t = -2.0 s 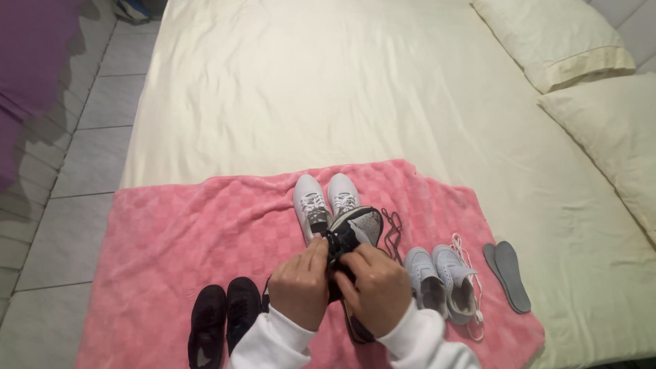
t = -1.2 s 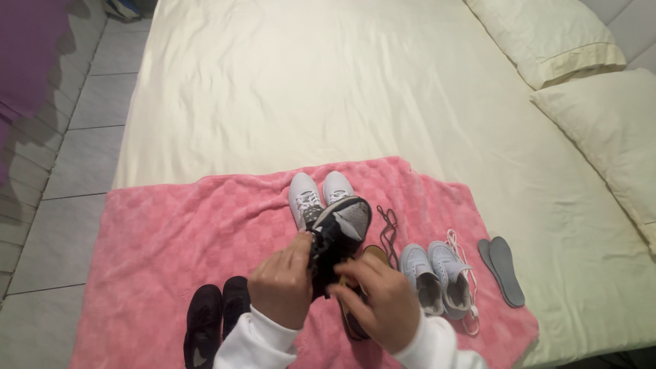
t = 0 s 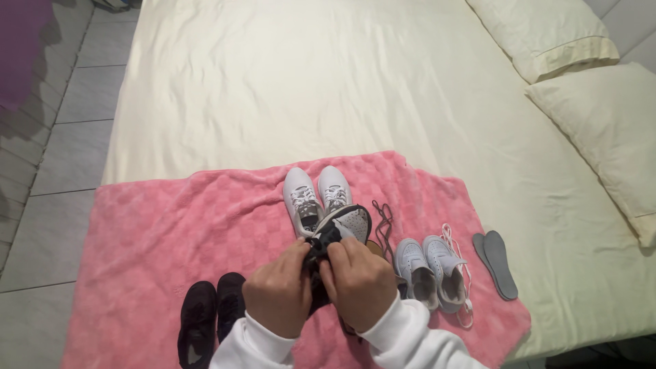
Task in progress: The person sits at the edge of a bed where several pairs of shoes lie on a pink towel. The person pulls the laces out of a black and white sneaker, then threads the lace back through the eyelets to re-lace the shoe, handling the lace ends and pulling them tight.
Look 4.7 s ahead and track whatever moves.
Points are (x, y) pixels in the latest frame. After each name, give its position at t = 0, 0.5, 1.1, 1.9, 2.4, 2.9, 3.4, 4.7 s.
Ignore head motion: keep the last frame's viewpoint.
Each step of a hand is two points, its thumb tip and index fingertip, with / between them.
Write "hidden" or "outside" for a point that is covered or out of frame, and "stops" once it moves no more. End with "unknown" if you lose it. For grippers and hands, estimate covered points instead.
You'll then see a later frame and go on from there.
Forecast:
black and white sneaker: (328, 246) (323, 258) (328, 248) (327, 247) (319, 247) (323, 250) (305, 243) (347, 307)
black shoelace: (320, 249) (323, 268) (322, 255) (315, 265) (325, 274) (309, 283) (320, 295) (337, 288)
left hand: (302, 269)/(303, 244) (295, 260)/(297, 242) (307, 268)/(308, 250) (303, 264)/(305, 240) (288, 257)/(294, 237) (292, 260)/(297, 240) (272, 251)/(276, 229) (319, 297)/(327, 280)
right hand: (323, 260)/(332, 256) (335, 295)/(340, 289) (327, 270)/(331, 266) (318, 274)/(322, 272) (341, 301)/(339, 287) (329, 329)/(328, 325) (353, 328)/(355, 321) (351, 292)/(352, 284)

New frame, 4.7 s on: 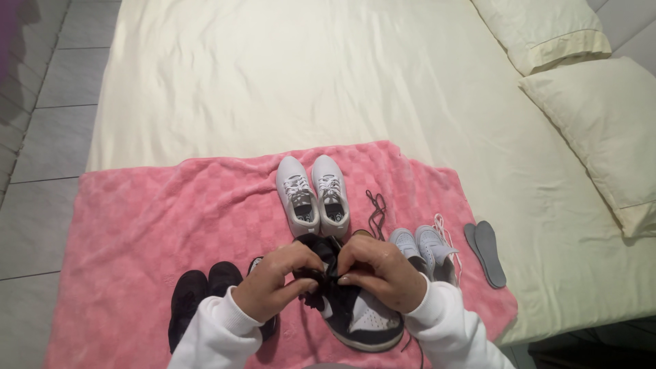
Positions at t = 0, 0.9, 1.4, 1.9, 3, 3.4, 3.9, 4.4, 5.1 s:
black and white sneaker: (340, 295) (332, 288) (332, 272) (325, 256) (326, 251) (332, 259) (320, 240) (298, 226) (314, 241)
black shoelace: (330, 277) (330, 278) (355, 237) (319, 248) (320, 239) (355, 182) (345, 215) (329, 212) (338, 227)
left hand: (312, 285)/(320, 269) (314, 286)/(320, 276) (308, 273)/(315, 264) (301, 255)/(309, 248) (295, 249)/(304, 243) (297, 256)/(304, 249) (300, 255)/(306, 250) (310, 268)/(318, 248) (299, 260)/(307, 251)
right hand: (344, 281)/(345, 272) (344, 279)/(337, 271) (372, 199)/(370, 199) (334, 251)/(322, 243) (332, 227)/(331, 221) (366, 178)/(367, 177) (393, 168)/(396, 159) (330, 224)/(345, 226) (350, 222)/(348, 217)

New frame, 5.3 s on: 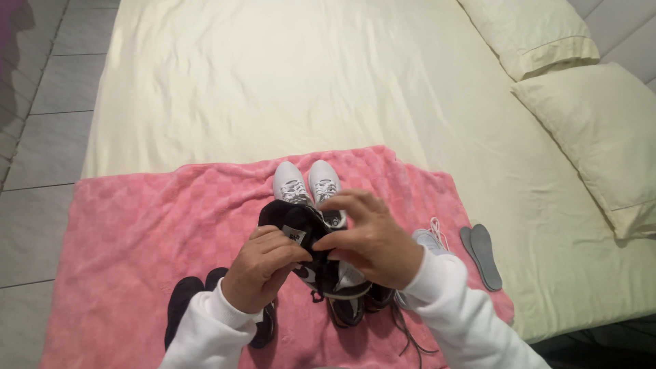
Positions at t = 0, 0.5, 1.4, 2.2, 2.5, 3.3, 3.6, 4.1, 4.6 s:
black and white sneaker: (314, 252) (317, 258) (317, 268) (316, 265) (319, 270) (320, 279) (315, 273) (294, 247) (313, 261)
black shoelace: (320, 256) (344, 229) (363, 214) (337, 233) (369, 213) (325, 261) (365, 225) (323, 230) (329, 258)
left hand: (297, 264)/(304, 257) (296, 269)/(302, 263) (285, 276)/(296, 269) (285, 273)/(295, 264) (288, 276)/(299, 270) (295, 285)/(306, 280) (291, 284)/(302, 276) (303, 282)/(309, 266) (309, 284)/(311, 264)
right hand: (331, 258)/(320, 247) (360, 202)/(360, 202) (390, 173)/(396, 173) (358, 212)/(354, 210) (404, 169)/(410, 170) (328, 249)/(323, 241) (379, 201)/(380, 196) (322, 245)/(335, 243) (332, 261)/(336, 256)

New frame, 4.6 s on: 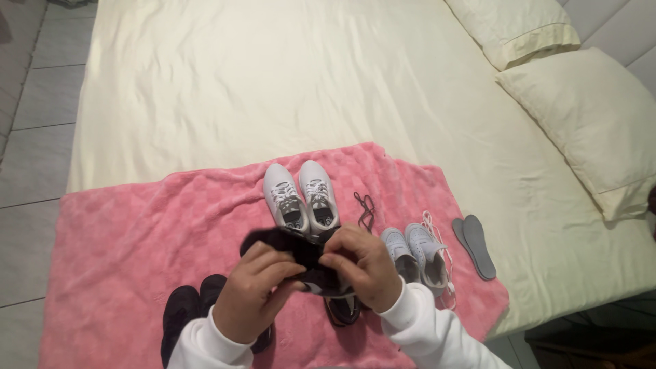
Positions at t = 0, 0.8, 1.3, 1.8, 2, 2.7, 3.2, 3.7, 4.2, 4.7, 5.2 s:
black and white sneaker: (305, 262) (307, 252) (305, 236) (307, 232) (306, 233) (308, 233) (318, 247) (319, 253) (306, 237) (309, 245) (314, 249)
black shoelace: (322, 258) (315, 270) (301, 259) (307, 221) (308, 223) (311, 242) (321, 263) (318, 273) (318, 270) (316, 228) (324, 234)
left hand: (303, 286)/(303, 266) (287, 243)/(285, 236) (282, 222)/(279, 225) (289, 223)/(288, 218) (293, 226)/(293, 217) (291, 224)/(290, 217) (297, 229)/(299, 222) (304, 229)/(301, 229) (286, 215)/(284, 216) (294, 231)/(294, 231) (302, 245)/(307, 224)
right hand: (325, 262)/(329, 257) (326, 280)/(332, 269) (322, 297)/(319, 295) (314, 244)/(325, 235) (310, 243)/(314, 240) (321, 243)/(329, 237) (337, 292)/(339, 288) (331, 299)/(331, 293) (336, 287)/(337, 284) (325, 237)/(334, 236) (338, 228)/(337, 240)

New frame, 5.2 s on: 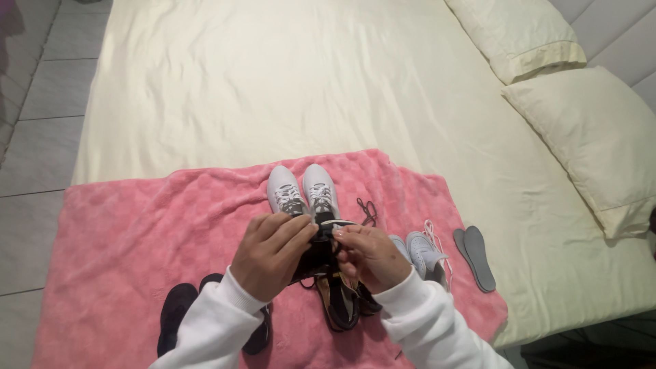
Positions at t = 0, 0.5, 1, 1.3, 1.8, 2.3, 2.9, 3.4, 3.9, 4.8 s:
black and white sneaker: (316, 252) (304, 251) (300, 247) (307, 255) (306, 257) (309, 261) (309, 258) (310, 266) (307, 258) (301, 263)
black shoelace: (326, 238) (331, 241) (322, 264) (340, 236) (318, 269) (331, 239) (319, 281) (363, 220) (315, 287) (333, 239)
left hand: (305, 248)/(310, 227) (311, 274)/(313, 263) (307, 274)/(312, 268) (305, 284)/(315, 278) (301, 284)/(310, 277) (299, 286)/(309, 279) (299, 287)/(308, 282) (297, 287)/(305, 283) (298, 287)/(307, 282) (288, 293)/(302, 283)
right hand: (340, 233)/(338, 245) (343, 231)/(338, 244) (323, 260)/(325, 264) (355, 223)/(353, 229) (327, 272)/(327, 260) (344, 245)/(347, 242) (326, 279)/(324, 268) (385, 187)/(384, 188) (324, 285)/(321, 274) (381, 206)/(386, 197)

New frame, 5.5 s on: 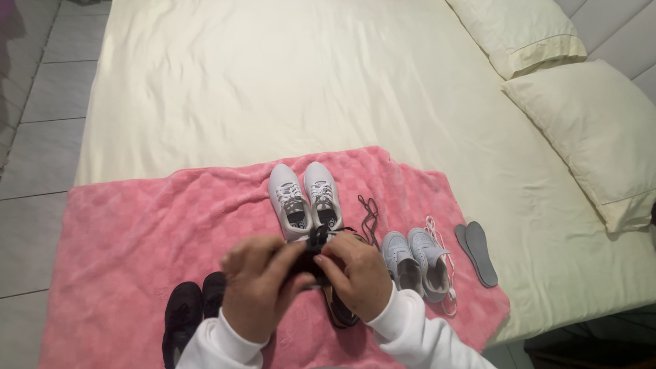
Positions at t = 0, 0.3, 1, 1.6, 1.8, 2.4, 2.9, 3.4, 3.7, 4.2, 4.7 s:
black and white sneaker: (305, 262) (302, 268) (308, 260) (309, 251) (312, 249) (311, 248) (309, 239) (305, 235) (304, 239) (308, 251) (314, 259)
black shoelace: (320, 240) (312, 265) (312, 260) (311, 275) (310, 276) (313, 241) (304, 298) (310, 299) (306, 280) (316, 278) (328, 267)
left hand: (308, 278)/(298, 245) (292, 251)/(292, 243) (296, 245)/(294, 236) (295, 242)/(292, 235) (297, 242)/(295, 233) (301, 239)/(298, 227) (293, 227)/(287, 218) (285, 221)/(281, 214) (284, 223)/(282, 216) (298, 238)/(291, 228) (298, 238)/(292, 233)
right hand: (318, 258)/(325, 255) (321, 293)/(326, 288) (322, 288)/(323, 287) (316, 267)/(330, 262) (309, 269)/(316, 265) (313, 253)/(323, 251) (317, 306)/(319, 301) (308, 368)/(305, 355) (320, 297)/(329, 290) (322, 244)/(329, 239) (349, 304)/(355, 296)

